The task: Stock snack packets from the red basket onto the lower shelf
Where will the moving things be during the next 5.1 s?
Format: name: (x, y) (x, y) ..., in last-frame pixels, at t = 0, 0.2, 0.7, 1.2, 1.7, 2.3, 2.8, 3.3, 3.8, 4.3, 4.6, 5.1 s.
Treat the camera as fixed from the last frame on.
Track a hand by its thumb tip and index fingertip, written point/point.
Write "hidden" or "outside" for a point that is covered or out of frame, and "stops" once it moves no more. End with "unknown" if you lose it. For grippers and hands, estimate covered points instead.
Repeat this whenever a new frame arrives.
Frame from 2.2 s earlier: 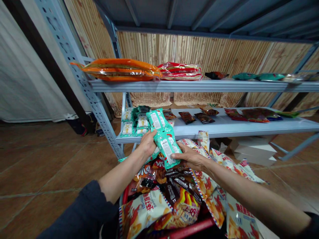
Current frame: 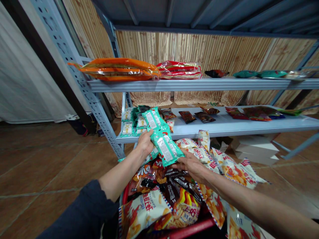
teal twin snack packet: (161, 135) (161, 134) (157, 131) (160, 129) (169, 134) (167, 138) (158, 132) (158, 134) (160, 135) (157, 137) (161, 143) (163, 142)
left hand: (154, 129)/(154, 126) (153, 128)/(153, 125) (153, 128)/(151, 125) (160, 126)/(160, 124) (160, 131)/(158, 129) (161, 134)/(160, 134) (153, 131)/(152, 130) (152, 131)/(151, 130) (153, 132)/(153, 132) (152, 135)/(151, 135) (156, 138)/(156, 138) (158, 137)/(158, 138)
right hand: (175, 159)/(171, 151) (179, 155)/(178, 143) (171, 150)/(167, 138) (162, 148)/(165, 125) (172, 140)/(170, 129) (172, 141)/(169, 135) (171, 153)/(168, 137) (170, 157)/(167, 144) (169, 161)/(167, 148) (169, 156)/(162, 148) (167, 145)/(163, 145) (166, 140)/(164, 138)

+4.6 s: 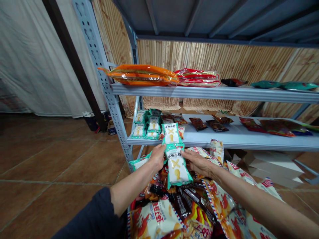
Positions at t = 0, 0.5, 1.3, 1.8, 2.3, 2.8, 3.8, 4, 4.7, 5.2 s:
teal twin snack packet: (174, 149) (176, 148) (176, 141) (173, 143) (161, 132) (144, 118) (139, 117) stops
left hand: (169, 143)/(169, 144) (171, 142)/(170, 143) (170, 140)/(170, 138) (168, 142)/(167, 140) (156, 131)/(156, 130) (139, 117)/(137, 117) (139, 122)/(135, 117) stops
right hand: (182, 153)/(176, 151) (180, 146)/(177, 144) (180, 141)/(178, 136) (177, 141)/(175, 138) (165, 128)/(165, 129) (148, 115)/(148, 113) (144, 114)/(145, 114) (145, 115)/(146, 115) (140, 117)/(140, 115) (141, 117)/(141, 113)

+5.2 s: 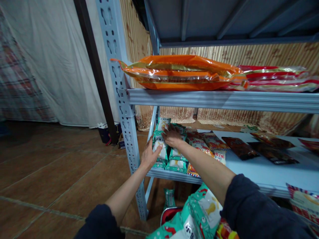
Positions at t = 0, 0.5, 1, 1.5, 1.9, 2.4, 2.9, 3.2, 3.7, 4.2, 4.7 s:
teal twin snack packet: (191, 216) (191, 216) (191, 216) (191, 216) (191, 216) (191, 216) (198, 229) (202, 233) outside outside outside
left hand: (161, 145)/(153, 136) (163, 150)/(157, 137) (163, 152)/(157, 139) (164, 153)/(159, 139) (164, 154)/(158, 140) (158, 155)/(154, 143) (196, 218)/(188, 210) (206, 232)/(194, 221) outside/(238, 218) unknown
right hand: (163, 134)/(162, 129) (163, 133)/(163, 128) (162, 134)/(161, 132) (161, 134)/(161, 132) (162, 134)/(161, 131) (165, 132)/(164, 127) (187, 161)/(183, 154) (228, 204)/(213, 188) (306, 231)/(280, 231) outside outside

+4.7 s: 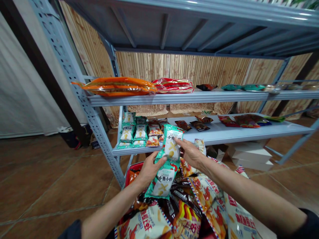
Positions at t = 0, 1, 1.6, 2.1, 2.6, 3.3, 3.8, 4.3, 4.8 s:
teal twin snack packet: (167, 163) (164, 167) (164, 167) (165, 168) (162, 166) (161, 162) (162, 157) (161, 151) (161, 148)
left hand: (166, 158)/(167, 155) (165, 156)/(163, 148) (165, 157)/(163, 149) (165, 158)/(164, 150) (161, 154)/(161, 147) (155, 149)/(159, 145) (156, 153)/(161, 152) (155, 148)/(157, 145) (155, 145)/(157, 144)
right hand: (176, 139)/(173, 139) (175, 131)/(171, 137) (174, 132)/(172, 136) (174, 131)/(172, 135) (169, 138)/(169, 141) (165, 142)/(165, 144) (165, 138)/(164, 139) (171, 145)/(165, 152) (169, 165)/(164, 157)

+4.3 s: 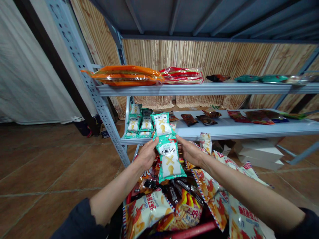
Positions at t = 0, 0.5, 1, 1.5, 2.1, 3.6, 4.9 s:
right hand: (176, 136)/(170, 143) (174, 155)/(170, 148) (173, 160)/(169, 149) (173, 158)/(170, 147) (176, 165)/(174, 141) (174, 169)/(173, 143) (176, 167)/(174, 144)

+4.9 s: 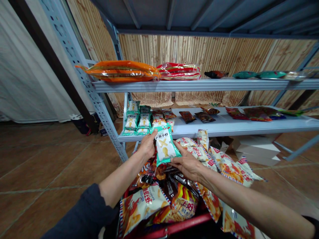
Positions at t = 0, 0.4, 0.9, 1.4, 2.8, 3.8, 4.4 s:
teal twin snack packet: (163, 137) (164, 138) (166, 137) (162, 133) (165, 144) (168, 143) (168, 142)
left hand: (159, 130)/(158, 132) (157, 131)/(152, 128) (156, 130)/(156, 132) (158, 133)/(160, 134) (162, 140)/(165, 139) (161, 138)/(165, 136) (160, 137)/(165, 135)
right hand: (171, 162)/(170, 140) (173, 160)/(171, 139) (176, 155)/(169, 136) (171, 153)/(161, 147) (167, 111)/(167, 114) (173, 113)/(170, 118) (171, 125)/(169, 126)

